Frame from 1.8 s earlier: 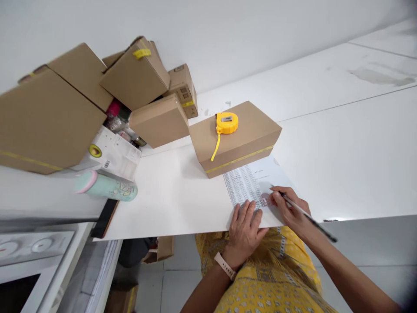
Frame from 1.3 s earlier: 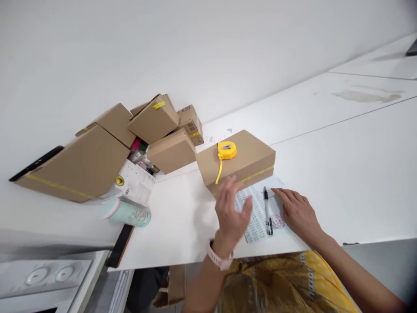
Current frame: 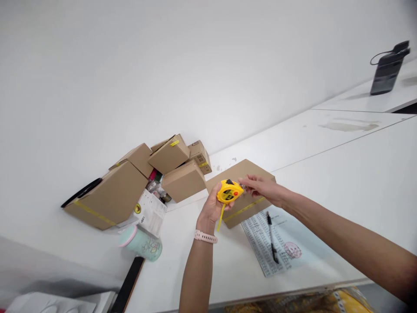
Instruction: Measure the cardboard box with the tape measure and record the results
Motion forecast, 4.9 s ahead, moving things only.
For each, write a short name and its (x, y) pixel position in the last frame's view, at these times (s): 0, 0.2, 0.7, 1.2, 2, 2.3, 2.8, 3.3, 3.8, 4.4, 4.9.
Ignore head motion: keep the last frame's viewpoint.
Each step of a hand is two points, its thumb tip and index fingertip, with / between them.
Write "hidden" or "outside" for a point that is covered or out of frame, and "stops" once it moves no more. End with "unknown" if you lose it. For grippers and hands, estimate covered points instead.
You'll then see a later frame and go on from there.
yellow tape measure: (229, 191) (208, 193) (198, 197) (201, 197) (263, 257) (255, 223) (265, 222) (267, 223) (224, 234) (211, 210) (263, 243)
cardboard box with yellow tape stripe: (242, 195) (242, 195) (242, 195) (242, 195) (242, 195) (241, 193) (236, 193) (236, 193) (236, 193) (238, 184) (237, 182)
left hand: (222, 180)/(234, 185) (205, 183)/(212, 187) (196, 187)/(199, 193) (199, 188)/(202, 194) (251, 249)/(260, 238) (247, 210)/(256, 213) (254, 208)/(263, 213) (254, 210)/(262, 213) (229, 228)/(220, 222) (212, 204)/(208, 201) (265, 237)/(261, 228)
right hand: (236, 177)/(247, 185) (248, 158)/(252, 163) (254, 164)/(260, 168) (251, 167)/(260, 171) (232, 155)/(240, 159) (236, 162)/(237, 167) (230, 171)/(228, 170) (231, 174)/(230, 174) (275, 163)/(270, 164) (249, 162)/(254, 158) (249, 160)/(239, 156)

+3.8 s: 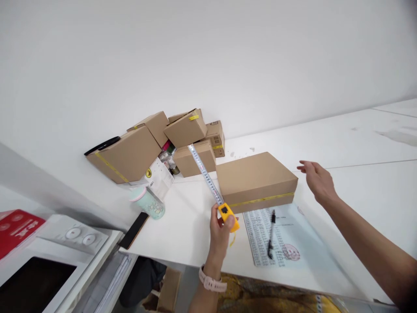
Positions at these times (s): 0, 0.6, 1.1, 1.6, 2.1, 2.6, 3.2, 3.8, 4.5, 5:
yellow tape measure: (227, 217) (219, 192) (267, 237) (270, 243) (272, 243) (263, 253) (282, 311) (269, 278) (206, 195) (208, 182)
cardboard box with yellow tape stripe: (256, 182) (257, 174) (257, 172) (256, 172) (256, 173) (257, 184) (269, 206) (269, 206) (250, 171) (250, 174)
left hand: (234, 213)/(224, 205) (223, 187)/(218, 183) (273, 233)/(268, 223) (277, 241)/(270, 229) (280, 242)/(271, 228) (271, 263)/(262, 235) outside/(285, 289) (284, 307)/(246, 232) (201, 194)/(200, 184) (214, 183)/(200, 174)
right hand: (304, 162)/(296, 161) (274, 153)/(280, 150) (275, 152)/(263, 145) (274, 155)/(256, 149) (277, 155)/(257, 150) (280, 168)/(266, 159) (353, 217)/(338, 223) (332, 257)/(327, 270) (301, 171)/(279, 166) (285, 195)/(291, 204)

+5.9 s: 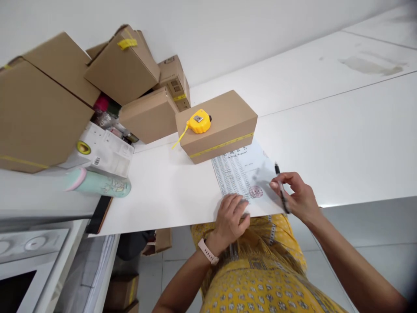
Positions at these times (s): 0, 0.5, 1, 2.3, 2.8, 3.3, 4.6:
black and clear pen: (281, 188) (262, 194) (256, 186) (251, 193) (252, 192) (252, 193) (256, 195)
right hand: (271, 183)/(276, 184) (260, 188)/(263, 197) (256, 193)/(262, 200) (254, 197)/(263, 205) (255, 195)/(264, 204) (255, 196)/(263, 204) (258, 195)/(267, 203)

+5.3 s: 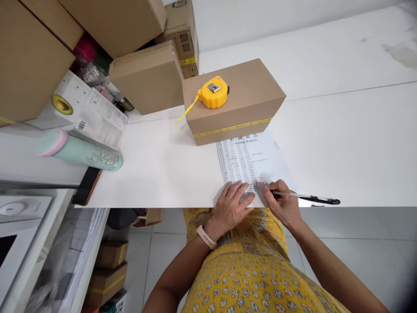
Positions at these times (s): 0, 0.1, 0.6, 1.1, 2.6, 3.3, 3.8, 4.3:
yellow tape measure: (214, 92) (214, 92) (214, 92) (214, 92) (214, 92) (228, 98) (242, 105) (172, 95)
black and clear pen: (303, 197) (304, 196) (305, 196) (305, 195) (280, 179) (266, 176) stops
right hand: (261, 186)/(270, 195) (261, 186)/(271, 195) (263, 186)/(271, 195) (264, 186)/(272, 196) (277, 167)/(268, 161) (288, 156)/(281, 151) (272, 73)/(260, 115) (286, 54)/(289, 69)

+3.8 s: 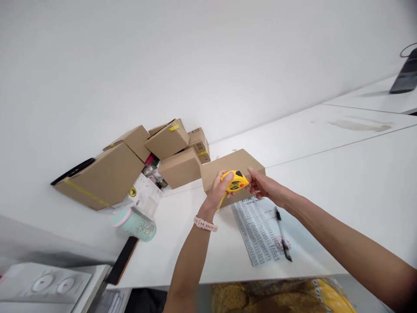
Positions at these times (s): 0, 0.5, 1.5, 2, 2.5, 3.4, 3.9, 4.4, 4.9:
yellow tape measure: (235, 181) (196, 178) (193, 181) (194, 181) (221, 215) (239, 195) (254, 212) (275, 222) (277, 215)
left hand: (235, 172)/(234, 175) (196, 169)/(198, 173) (191, 172)/(194, 176) (192, 173)/(195, 176) (221, 212)/(228, 206) (240, 188)/(235, 182) (259, 205)/(246, 193) (266, 208)/(271, 209) (264, 198)/(270, 203)
right hand: (243, 167)/(248, 185) (256, 150)/(261, 155) (248, 158)/(254, 163) (249, 158)/(254, 163) (245, 144)/(252, 148) (236, 157)/(240, 167) (231, 156)/(240, 163) (227, 154)/(233, 156) (229, 154)/(232, 154)

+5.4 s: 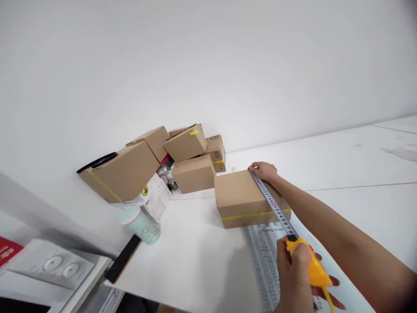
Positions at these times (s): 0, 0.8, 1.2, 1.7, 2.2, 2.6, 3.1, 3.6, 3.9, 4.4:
yellow tape measure: (308, 263) (219, 228) (214, 214) outside outside outside (299, 257) (298, 247) (298, 246) (277, 246)
cardboard box with yellow tape stripe: (251, 198) (251, 198) (265, 208) (258, 212) stops
left hand: (301, 242)/(303, 244) (220, 221)/(216, 214) (213, 208)/(212, 199) (301, 311)/(295, 286) (317, 307)/(319, 299) (329, 312)/(328, 292) (299, 244)/(293, 233) (294, 230)/(279, 214) (293, 230)/(280, 215) (279, 239)/(273, 226)
right hand: (250, 168)/(250, 170) (288, 189)/(278, 189) (284, 179)/(286, 170) (274, 179)/(266, 169) (254, 173)/(256, 178) (252, 176)/(254, 179) (251, 177)/(257, 179) (253, 177)/(258, 180) (253, 176)/(257, 180) (257, 165)/(259, 168)

